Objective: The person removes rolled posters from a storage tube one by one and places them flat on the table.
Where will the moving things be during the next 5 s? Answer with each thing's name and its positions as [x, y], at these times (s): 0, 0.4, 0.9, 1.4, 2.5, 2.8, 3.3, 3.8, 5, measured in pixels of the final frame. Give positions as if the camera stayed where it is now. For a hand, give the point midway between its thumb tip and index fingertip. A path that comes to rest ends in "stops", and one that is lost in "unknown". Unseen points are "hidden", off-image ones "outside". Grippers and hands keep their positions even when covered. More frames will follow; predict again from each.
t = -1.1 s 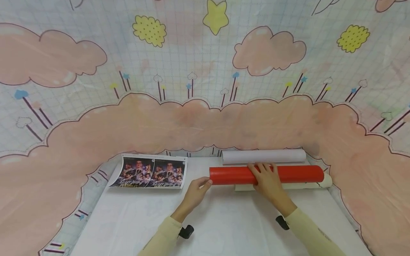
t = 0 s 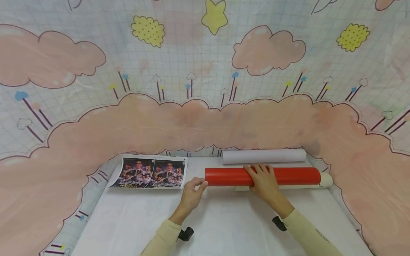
left hand: [205, 182] [205, 182] [203, 183] [204, 185] [204, 187] [202, 184] [206, 188] [206, 187] [196, 181]

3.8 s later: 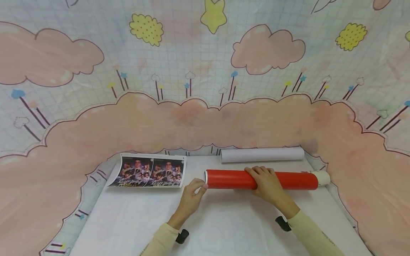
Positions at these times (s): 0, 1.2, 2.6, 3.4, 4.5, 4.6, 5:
red poster tube: [262, 180] [266, 180] [283, 176] [290, 176] [297, 178] [297, 178] [301, 180]
glossy poster of players lifting a trophy: hidden [200, 183] [204, 178] [203, 178] [197, 178] [196, 179] [188, 175]
left hand: [205, 186] [195, 180] [170, 175] [164, 174] [153, 179] [153, 179] [143, 176]
right hand: [244, 179] [245, 180] [260, 176] [267, 176] [275, 178] [275, 178] [278, 178]

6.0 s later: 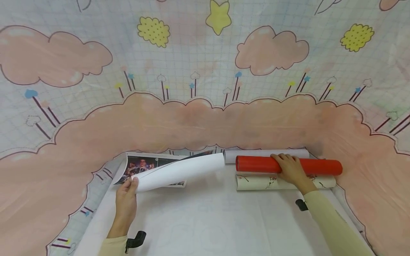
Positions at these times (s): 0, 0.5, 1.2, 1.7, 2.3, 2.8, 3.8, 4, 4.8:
red poster tube: [290, 166] [284, 160] [280, 163] [279, 166] stops
glossy poster of players lifting a trophy: [180, 171] [181, 173] [179, 174] [181, 175] [184, 177] [187, 177] [205, 186] [207, 192] [211, 196]
left hand: [134, 176] [136, 178] [132, 179] [135, 179] [138, 180] [142, 180] [160, 188] [163, 189] [171, 184]
right hand: [268, 165] [265, 160] [262, 162] [261, 165] [263, 165] [262, 164] [242, 174] [239, 179] [239, 190]

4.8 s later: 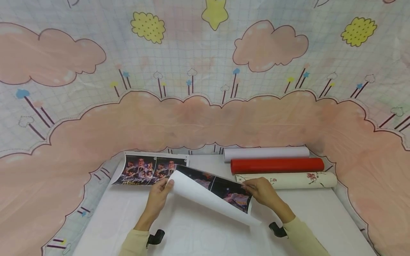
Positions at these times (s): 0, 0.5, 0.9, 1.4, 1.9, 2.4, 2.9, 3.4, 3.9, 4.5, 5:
glossy poster of players lifting a trophy: [211, 194] [212, 201] [213, 201] [214, 196] [213, 192] [216, 208] stops
left hand: [170, 183] [173, 184] [175, 182] [180, 188] [184, 189] [188, 196] [185, 197] [189, 210] [191, 209] [190, 208] [186, 212]
right hand: [239, 188] [242, 194] [244, 199] [249, 202] [242, 206] [234, 204] [229, 207] [229, 211] [225, 208] [223, 209] [229, 213]

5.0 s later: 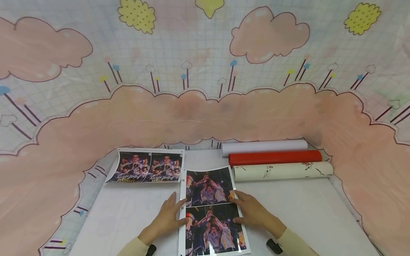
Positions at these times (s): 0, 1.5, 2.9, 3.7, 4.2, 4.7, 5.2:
glossy poster of players lifting a trophy: [210, 205] [213, 189] [217, 189] [220, 193] [215, 193] stops
left hand: [183, 210] [182, 192] [184, 195] [187, 194] [185, 187] [184, 183] [185, 171]
right hand: [227, 210] [232, 184] [238, 177] [237, 177] [234, 173] [236, 169] [233, 166]

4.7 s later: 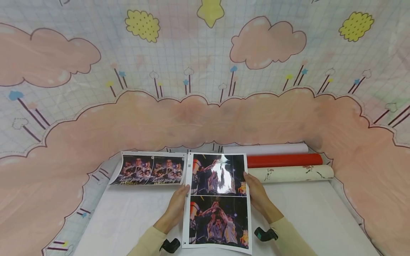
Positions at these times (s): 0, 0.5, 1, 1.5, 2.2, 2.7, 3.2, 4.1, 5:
glossy poster of players lifting a trophy: [217, 196] [216, 196] [216, 197] [213, 191] [214, 184] [211, 187] [207, 191] stops
left hand: [186, 185] [187, 174] [188, 170] [179, 166] [188, 187] [184, 191] [180, 198] stops
right hand: [236, 171] [234, 168] [231, 166] [228, 179] [230, 178] [227, 185] [224, 187] [224, 185] [224, 189]

